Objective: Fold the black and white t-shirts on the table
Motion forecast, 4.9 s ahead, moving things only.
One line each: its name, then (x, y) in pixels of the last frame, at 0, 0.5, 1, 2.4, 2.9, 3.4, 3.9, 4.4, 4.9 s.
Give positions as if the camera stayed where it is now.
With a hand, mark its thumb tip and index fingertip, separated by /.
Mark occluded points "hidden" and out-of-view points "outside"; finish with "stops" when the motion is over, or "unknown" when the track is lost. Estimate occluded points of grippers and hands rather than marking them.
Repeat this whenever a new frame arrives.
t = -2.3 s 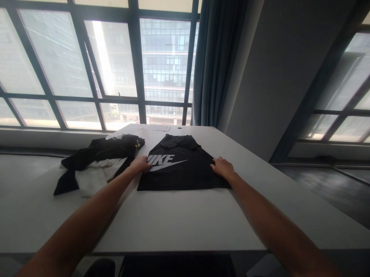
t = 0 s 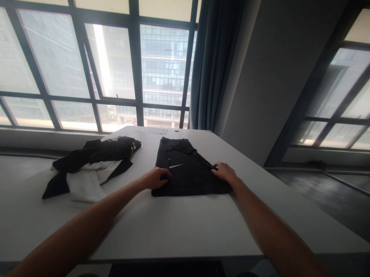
black Nike t-shirt: (186, 169) (185, 169) (184, 170) (179, 170) (179, 169) (179, 169) (178, 169) (179, 163) (177, 160)
left hand: (167, 181)/(172, 178) (171, 184)/(173, 180) (151, 176)/(159, 171) (137, 181)/(145, 175) (140, 180)/(148, 176) (139, 171)/(143, 171) (138, 177)/(144, 174) (139, 177)/(140, 177) (138, 169)/(135, 170)
right hand: (212, 170)/(213, 167) (206, 162)/(208, 165) (214, 170)/(213, 166) (222, 171)/(215, 169) (219, 175)/(214, 170) (222, 174)/(216, 172) (220, 176)/(215, 174) (219, 173)/(217, 170) (221, 168)/(219, 170)

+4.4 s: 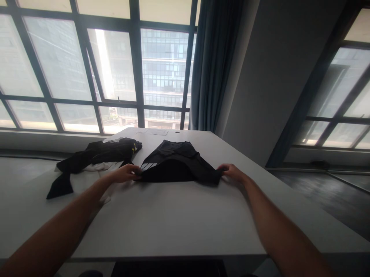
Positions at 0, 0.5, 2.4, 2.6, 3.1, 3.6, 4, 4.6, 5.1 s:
black Nike t-shirt: (179, 163) (178, 161) (174, 180) (169, 179) (178, 181) (178, 181) (178, 182) stops
left hand: (141, 178)/(141, 177) (139, 169)/(137, 171) (133, 182)/(140, 169) (132, 177)/(139, 165) (145, 192)/(154, 186) (139, 192)/(152, 184) (155, 182)/(150, 188) (158, 183)/(161, 173) (158, 186)/(162, 174)
right hand: (220, 173)/(218, 170) (221, 168)/(220, 170) (166, 147)/(165, 145) (168, 133)/(165, 132) (180, 146)/(178, 145) (180, 150)/(178, 148) (182, 154)/(181, 149) (194, 150)/(195, 148) (200, 137)/(201, 139)

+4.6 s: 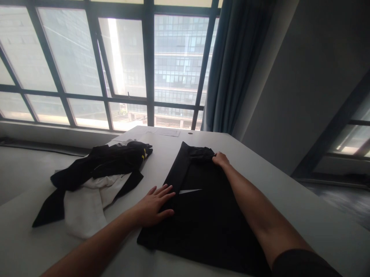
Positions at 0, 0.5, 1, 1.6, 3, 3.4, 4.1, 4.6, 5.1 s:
black Nike t-shirt: (199, 206) (199, 206) (198, 206) (198, 206) (193, 182) (195, 185) (196, 178) (197, 179) (198, 196)
left hand: (175, 213)/(177, 194) (175, 217)/(178, 196) (174, 219)/(178, 197) (177, 218)/(179, 197) (167, 192)/(169, 185) (164, 203)/(165, 196) (160, 199)/(162, 195) (164, 195)/(168, 196) (161, 196)/(159, 194)
right hand: (214, 159)/(215, 156) (223, 144)/(223, 145) (188, 164)/(189, 160) (194, 157)/(193, 156) (226, 186)/(219, 182) (233, 200)/(224, 193) (237, 197)/(233, 196) unknown

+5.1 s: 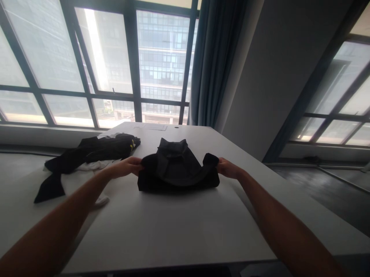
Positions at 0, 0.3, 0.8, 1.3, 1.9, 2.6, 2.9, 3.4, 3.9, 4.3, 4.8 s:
left hand: (147, 168)/(146, 170) (152, 169)/(148, 167) (151, 161)/(149, 158) (150, 166)/(151, 156) (163, 177)/(164, 168) (150, 159)/(147, 160) (153, 165)/(152, 164) (150, 161)/(148, 157) (166, 177)/(166, 169) (160, 172)/(155, 164) (159, 171)/(155, 163)
right hand: (210, 164)/(208, 166) (201, 168)/(202, 162) (204, 166)/(205, 159) (207, 167)/(206, 159) (185, 178)/(186, 167) (208, 163)/(206, 155) (214, 173)/(210, 164) (211, 168)/(209, 159) (187, 174)/(189, 165) (197, 167)/(199, 162) (192, 172)/(193, 165)

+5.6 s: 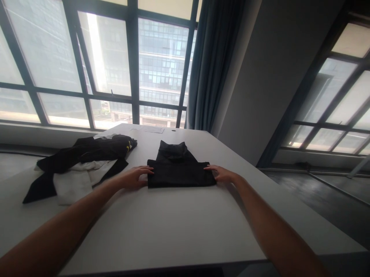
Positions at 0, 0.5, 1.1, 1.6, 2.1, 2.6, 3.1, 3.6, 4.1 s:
black Nike t-shirt: (177, 166) (178, 166) (179, 168) (176, 168) (175, 173) (175, 174) (172, 174) (176, 178) (205, 159)
left hand: (148, 183)/(154, 174) (151, 181)/(159, 176) (153, 167)/(151, 170) (151, 158)/(149, 158) (170, 180)/(172, 172) (161, 175)/(159, 167) (160, 175)/(153, 173) (154, 171)/(153, 168) (156, 175)/(155, 173)
right hand: (211, 180)/(203, 169) (208, 177)/(202, 174) (208, 160)/(209, 163) (204, 155)/(203, 155) (186, 165)/(184, 162) (185, 174)/(187, 166) (184, 177)/(182, 167) (191, 187)/(185, 175) (202, 165)/(206, 159)

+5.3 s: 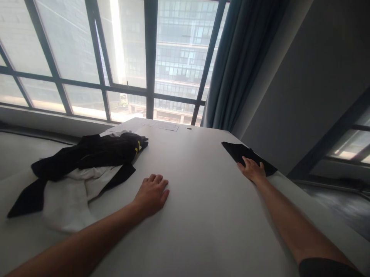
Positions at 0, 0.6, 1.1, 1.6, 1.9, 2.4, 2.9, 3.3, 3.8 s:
black Nike t-shirt: (246, 156) (269, 178) stops
black t-shirt with yellow and white print: (108, 152) (110, 150) (142, 166) (180, 185) (183, 179) (186, 180) (190, 192) (194, 179) (195, 179)
left hand: (167, 191)/(168, 185) (124, 163)/(118, 149) unknown
right hand: (239, 163)/(243, 158) (235, 188)/(235, 182) (235, 187)/(233, 182) (207, 198)/(201, 191) (219, 190)/(217, 189) (232, 187)/(232, 186) (230, 187)/(227, 184) (249, 177)/(244, 173) (256, 172)/(254, 170)

